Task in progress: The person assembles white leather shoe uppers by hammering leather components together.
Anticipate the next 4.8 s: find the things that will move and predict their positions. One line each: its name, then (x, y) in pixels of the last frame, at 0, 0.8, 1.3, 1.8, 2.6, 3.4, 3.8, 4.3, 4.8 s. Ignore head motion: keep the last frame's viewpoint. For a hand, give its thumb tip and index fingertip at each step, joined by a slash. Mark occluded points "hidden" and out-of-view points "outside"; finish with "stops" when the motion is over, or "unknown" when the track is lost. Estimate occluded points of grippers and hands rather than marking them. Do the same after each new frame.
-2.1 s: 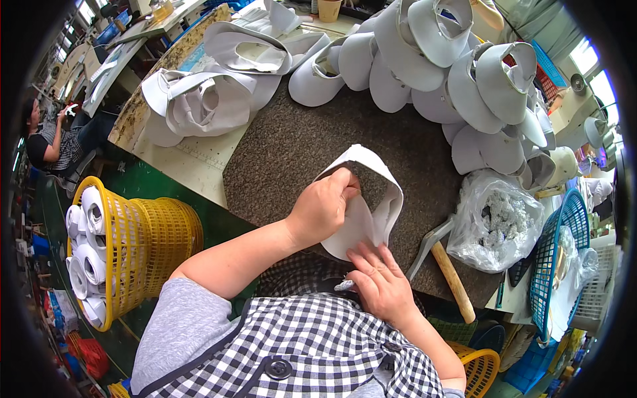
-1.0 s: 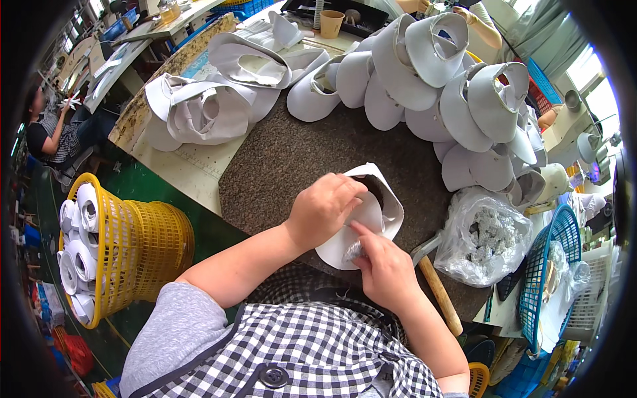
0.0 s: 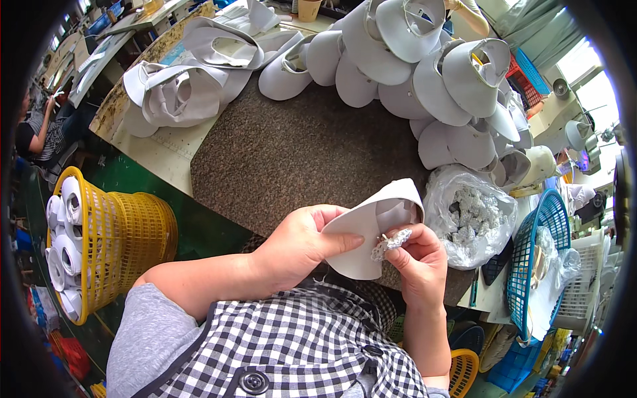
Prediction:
white leather shoe upper: (372, 227) (385, 232) (392, 236) (392, 238) (381, 225) (388, 233) (400, 220) (395, 218) (374, 227)
silver rhinestone ornament: (391, 244) (391, 248) (393, 255) (385, 263) (372, 238) hidden hidden hidden hidden
left hand: (362, 233)/(370, 223) (371, 252)/(373, 239) (373, 256)/(376, 244) (374, 260)/(377, 246) (361, 237)/(369, 225) (366, 257)/(374, 232) (368, 259)/(394, 231) (363, 269)/(391, 256) (367, 245)/(369, 226)
right hand: (390, 251)/(396, 236) (387, 253)/(400, 245) (385, 261)/(399, 250) (378, 261)/(391, 249) (375, 242)/(380, 234) (380, 241)/(390, 223) (411, 235)/(398, 219) (408, 255)/(392, 228) (389, 252)/(392, 226)

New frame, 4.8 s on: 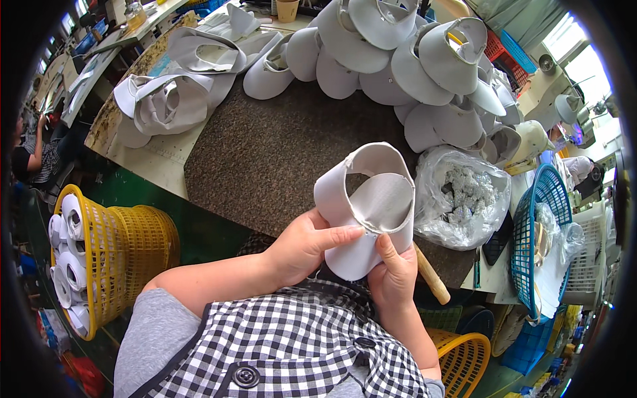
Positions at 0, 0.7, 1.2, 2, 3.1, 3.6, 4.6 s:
white leather shoe upper: (364, 211) (360, 203) (361, 196) (378, 202) (376, 213) (387, 214) (368, 213)
silver rhinestone ornament: hidden hidden hidden hidden (393, 204) (403, 205) (375, 217)
left hand: (357, 228)/(361, 212) (354, 223)/(353, 203) (356, 222)/(352, 197) (343, 242)/(306, 150) (370, 211)/(372, 195) (366, 191)/(382, 200) (358, 221)/(358, 210)
right hand: (382, 234)/(384, 210) (373, 227)/(379, 206) (368, 225)/(383, 204) (390, 211)/(395, 187) (397, 214)/(398, 204) (402, 216)/(407, 205) (374, 227)/(383, 212)

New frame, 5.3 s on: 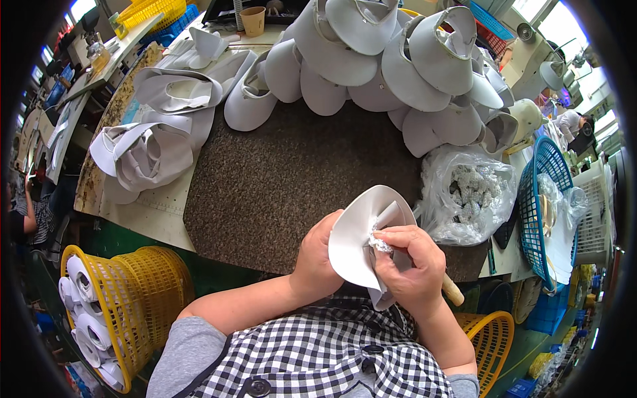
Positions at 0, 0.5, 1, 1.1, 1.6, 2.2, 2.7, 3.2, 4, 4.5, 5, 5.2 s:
white leather shoe upper: (366, 242) (372, 241) (369, 246) (369, 245) (370, 240) (367, 236) (364, 236) (359, 237) (361, 242) (355, 241) (347, 242) (344, 243)
silver rhinestone ornament: (379, 243) (383, 245) (386, 244) (389, 243) (391, 238) (389, 229) (386, 230) (380, 228) (381, 235) (371, 236) (358, 235) (352, 241)
left hand: (368, 248)/(366, 227) (349, 257)/(357, 234) (358, 249)/(360, 236) (361, 249)/(363, 234) (363, 242)/(367, 226) (361, 236)/(363, 221) (359, 238)/(364, 221) (354, 235)/(359, 216) (359, 244)/(360, 225) (351, 243)/(350, 225) (340, 246)/(341, 229) (339, 247)/(341, 231)
right hand: (380, 251)/(383, 235) (381, 252)/(381, 232) (384, 251)/(379, 230) (385, 251)/(381, 229) (386, 244)/(382, 226) (383, 237)/(378, 222) (382, 237)/(376, 224) (376, 237)/(369, 226) (376, 242)/(372, 228) (368, 242)/(362, 228) (357, 239)/(355, 228) (353, 245)/(352, 233)

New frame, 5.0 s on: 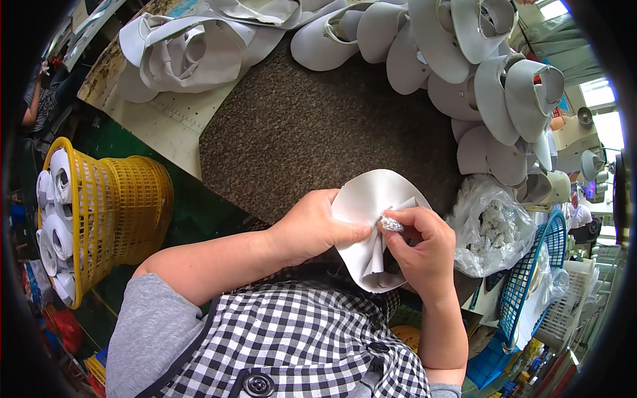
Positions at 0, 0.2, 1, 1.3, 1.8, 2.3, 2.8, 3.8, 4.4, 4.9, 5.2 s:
white leather shoe upper: (376, 227) (373, 228) (457, 224) (444, 204) (438, 183) (408, 189) (383, 195) (372, 181) (381, 191) stops
silver rhinestone ornament: (390, 225) (382, 229) hidden hidden hidden hidden hidden hidden (390, 210) hidden hidden
left hand: (371, 229)/(372, 211) (369, 230)/(371, 213) (427, 298)/(464, 270) (419, 277)/(451, 256) (413, 253)/(411, 229) (412, 221)/(409, 189) (388, 222)/(385, 196) (376, 214)/(376, 188) (378, 228)/(382, 206) (388, 225)/(383, 183) (387, 225)/(383, 187)
right hand: (387, 228)/(391, 216) (382, 233)/(386, 220) (493, 277)/(484, 224) (493, 288)/(471, 225) (457, 231)/(453, 204) (429, 235)/(420, 205) (407, 229)/(405, 204) (395, 219)/(390, 193) (399, 226)/(399, 201) (403, 223)/(409, 200) (397, 229)/(405, 203)

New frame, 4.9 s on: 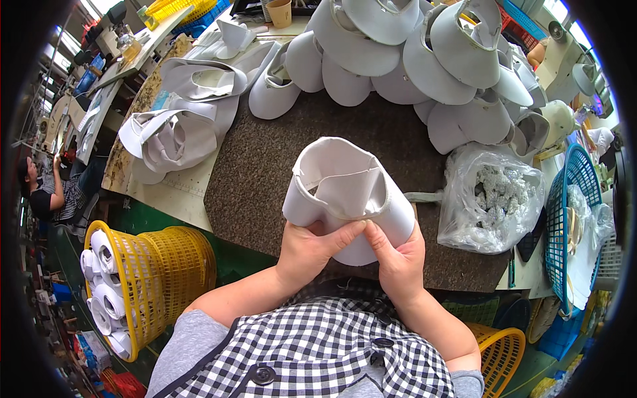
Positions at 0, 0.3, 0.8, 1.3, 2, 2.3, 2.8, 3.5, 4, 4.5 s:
white leather shoe upper: (348, 201) (344, 202) (329, 197) (315, 199) (322, 199) (325, 199) (327, 200) (331, 214) (333, 208) (340, 210)
wooden-handled hammer: (415, 214) (415, 214) (415, 214) (434, 250) (380, 248) (371, 243) (423, 239) (428, 249) stops
left hand: (359, 231)/(347, 194) (354, 231)/(346, 198) (336, 224)/(327, 198) (316, 237)/(316, 212) (329, 239)/(313, 188) (330, 241)/(316, 194) (323, 221)/(318, 215) (316, 219)/(311, 219) (295, 269)/(299, 264) (335, 242)/(331, 230)
right hand: (371, 225)/(376, 201) (364, 232)/(371, 205) (389, 245)/(408, 214) (420, 249)/(429, 218) (368, 257)/(366, 244) (360, 254)/(359, 245) (417, 241)/(427, 227) (347, 223)/(354, 195) (357, 214)/(371, 183) (352, 234)/(377, 186)

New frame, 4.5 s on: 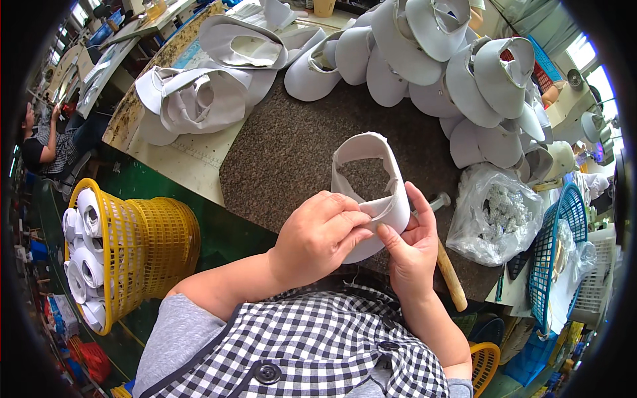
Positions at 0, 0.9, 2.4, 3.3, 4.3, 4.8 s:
white leather shoe upper: (372, 201) (370, 195) (362, 204) (350, 206) (336, 197) (323, 192)
left hand: (363, 232)/(364, 218) (356, 213)/(353, 211) (340, 191)/(344, 161) (343, 197)/(341, 183) (322, 180)/(326, 169) (306, 184)/(308, 182)
right hand: (381, 225)/(406, 185) (375, 224)/(403, 181) (402, 208)/(406, 176) (362, 226)/(368, 218) (358, 243)/(364, 238) (352, 225)/(358, 211)

